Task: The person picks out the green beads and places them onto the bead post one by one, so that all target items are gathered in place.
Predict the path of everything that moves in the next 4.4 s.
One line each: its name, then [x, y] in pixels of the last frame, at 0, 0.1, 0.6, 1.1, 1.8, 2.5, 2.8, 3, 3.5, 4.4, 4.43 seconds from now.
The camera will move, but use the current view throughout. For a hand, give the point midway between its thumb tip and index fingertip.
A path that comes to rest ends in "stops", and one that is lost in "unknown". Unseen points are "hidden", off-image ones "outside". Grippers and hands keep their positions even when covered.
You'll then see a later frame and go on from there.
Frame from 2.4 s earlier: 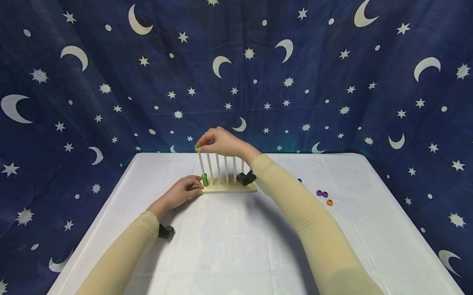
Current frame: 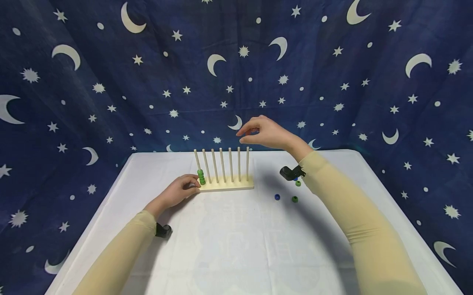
right hand: [240, 139] [245, 140] [262, 153] [274, 168] [291, 183] [302, 196] [303, 199] [302, 199] [299, 199] stops

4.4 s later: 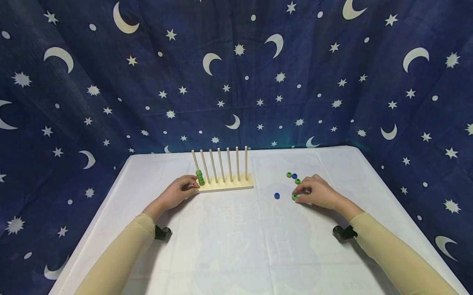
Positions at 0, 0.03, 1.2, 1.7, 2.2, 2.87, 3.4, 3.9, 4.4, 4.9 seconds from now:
green bead: [294, 197] [294, 197] [294, 197] [293, 186] [288, 176] [277, 163] [267, 154] [257, 151] [248, 149] [236, 143]
right hand: [297, 199] [297, 199] [297, 198] [295, 188] [290, 177] [279, 164] [269, 156] [259, 152] [250, 149] [239, 144]

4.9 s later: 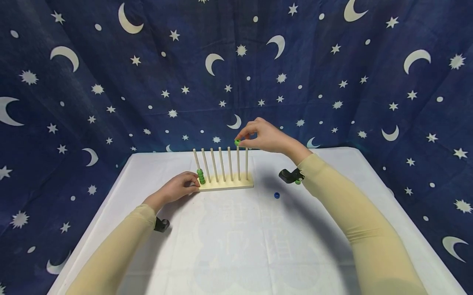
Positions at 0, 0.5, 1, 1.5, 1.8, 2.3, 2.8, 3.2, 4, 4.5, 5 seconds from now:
green bead: [237, 143] [224, 141] [211, 143] [201, 145] [196, 146] [194, 147] [193, 149] [194, 150] [199, 169] stops
right hand: [240, 143] [225, 141] [212, 142] [201, 145] [198, 146] [194, 147] [194, 149] [194, 150] [223, 136] [262, 146] [286, 168]

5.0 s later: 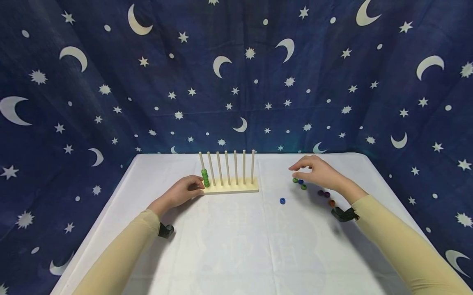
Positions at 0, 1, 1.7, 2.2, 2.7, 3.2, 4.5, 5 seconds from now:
right hand: [293, 173] [309, 188] [308, 186] [307, 187] [308, 190] stops

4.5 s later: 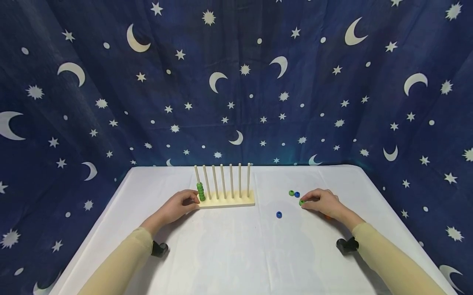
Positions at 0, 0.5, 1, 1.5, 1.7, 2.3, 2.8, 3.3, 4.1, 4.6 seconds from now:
green bead: [302, 203] [302, 204] [305, 200] [307, 184] [305, 181] [295, 167] [279, 161] [265, 157] [248, 154] [236, 154]
right hand: [304, 203] [304, 204] [307, 200] [310, 185] [307, 182] [297, 169] [282, 161] [266, 157] [250, 154] [237, 154]

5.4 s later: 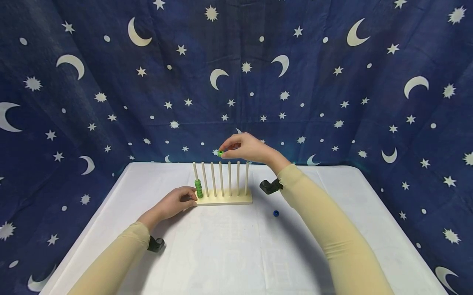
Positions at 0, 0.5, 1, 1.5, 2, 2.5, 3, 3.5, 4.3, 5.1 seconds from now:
green bead: [220, 153] [210, 157] [203, 158] [197, 160] [194, 160] [193, 161] [194, 164] [197, 178] stops
right hand: [222, 154] [211, 157] [204, 158] [198, 160] [195, 160] [194, 162] [194, 163] [197, 159] [230, 145] [260, 156]

